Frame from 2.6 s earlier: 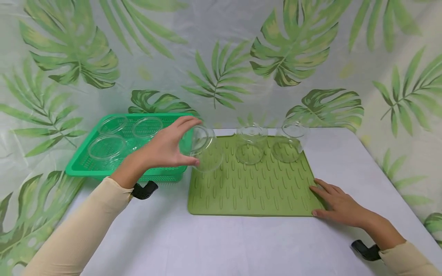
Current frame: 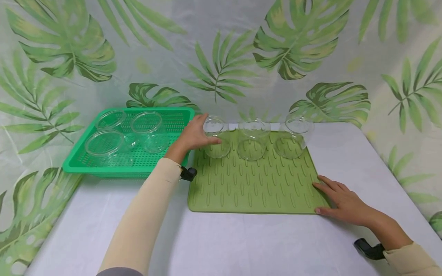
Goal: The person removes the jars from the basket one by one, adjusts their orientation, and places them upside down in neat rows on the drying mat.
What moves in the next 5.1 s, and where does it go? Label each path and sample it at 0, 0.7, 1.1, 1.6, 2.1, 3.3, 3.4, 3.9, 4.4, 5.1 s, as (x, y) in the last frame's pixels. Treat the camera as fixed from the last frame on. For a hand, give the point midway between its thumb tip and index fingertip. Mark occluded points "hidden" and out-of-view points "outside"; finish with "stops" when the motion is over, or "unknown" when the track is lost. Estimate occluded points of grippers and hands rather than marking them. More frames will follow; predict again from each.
left hand: (218, 127) (219, 127) (220, 127) (220, 127) (221, 128) (187, 132) (177, 134) (131, 144) (105, 142) (104, 146)

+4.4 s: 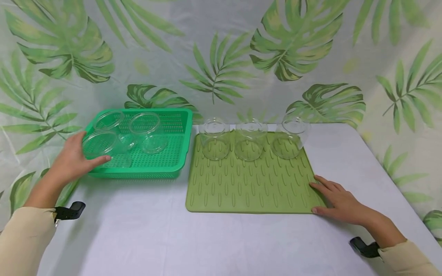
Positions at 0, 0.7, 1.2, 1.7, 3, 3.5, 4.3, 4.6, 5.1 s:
clear plastic jar: (108, 151) (109, 151) (109, 151) (102, 146) (134, 133) (163, 151) (212, 159) (221, 163) (225, 163)
left hand: (103, 143) (102, 147) (102, 147) (95, 140) (129, 130) (164, 147) (215, 153) (225, 159) (229, 162)

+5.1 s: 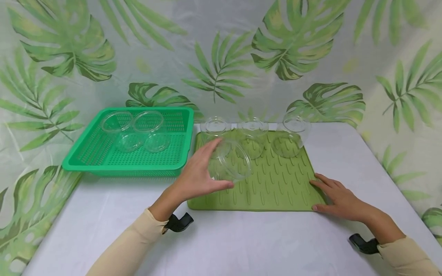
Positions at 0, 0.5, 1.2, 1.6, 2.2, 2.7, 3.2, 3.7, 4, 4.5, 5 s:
clear plastic jar: (227, 161) (227, 162) (230, 163) (234, 166) (235, 172) (237, 173) (234, 173) (233, 171) (237, 170) stops
left hand: (231, 160) (231, 161) (234, 165) (238, 167) (240, 172) (239, 172) (234, 173) (226, 172) (225, 171) (224, 169) (223, 163)
right hand: (312, 194) (313, 188) (283, 164) (256, 166) (242, 172) (242, 173) (244, 173) (254, 170) (261, 169) (260, 169) (257, 171)

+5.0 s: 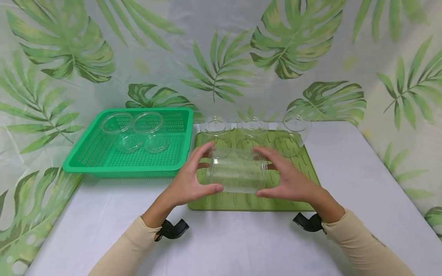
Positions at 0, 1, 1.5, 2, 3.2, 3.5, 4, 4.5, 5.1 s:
clear plastic jar: (238, 170) (232, 171) (230, 167) (229, 166) (245, 168) (250, 170) (273, 169) (291, 162) (293, 163)
left hand: (222, 163) (230, 166) (230, 163) (229, 162) (246, 163) (253, 164) (277, 163) (294, 156) (297, 156)
right hand: (257, 171) (247, 178) (270, 184) (318, 195) (319, 196) (319, 196) (318, 197) stops

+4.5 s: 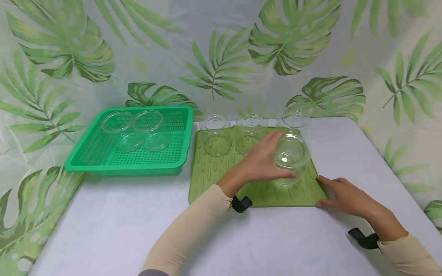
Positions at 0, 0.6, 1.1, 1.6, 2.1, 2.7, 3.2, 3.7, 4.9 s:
clear plastic jar: (290, 158) (292, 159) (295, 161) (299, 162) stops
left hand: (292, 152) (296, 152) (301, 153) (300, 152) (299, 153) (301, 154) (300, 154) (296, 155) (154, 144)

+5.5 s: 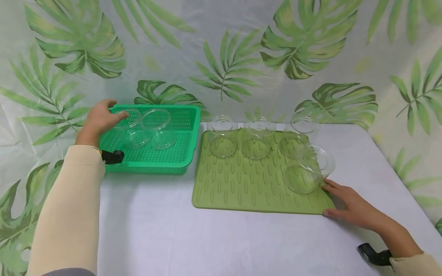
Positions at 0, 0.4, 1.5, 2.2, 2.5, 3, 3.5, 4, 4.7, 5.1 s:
clear plastic jar: (131, 128) (131, 128) (131, 127) (115, 106) (121, 100) (133, 98) (144, 100) (175, 121) (215, 162) (218, 171)
left hand: (127, 108) (122, 116) (121, 120) (110, 95) (116, 90) (130, 92) (142, 97) (173, 121) (216, 160) (221, 167)

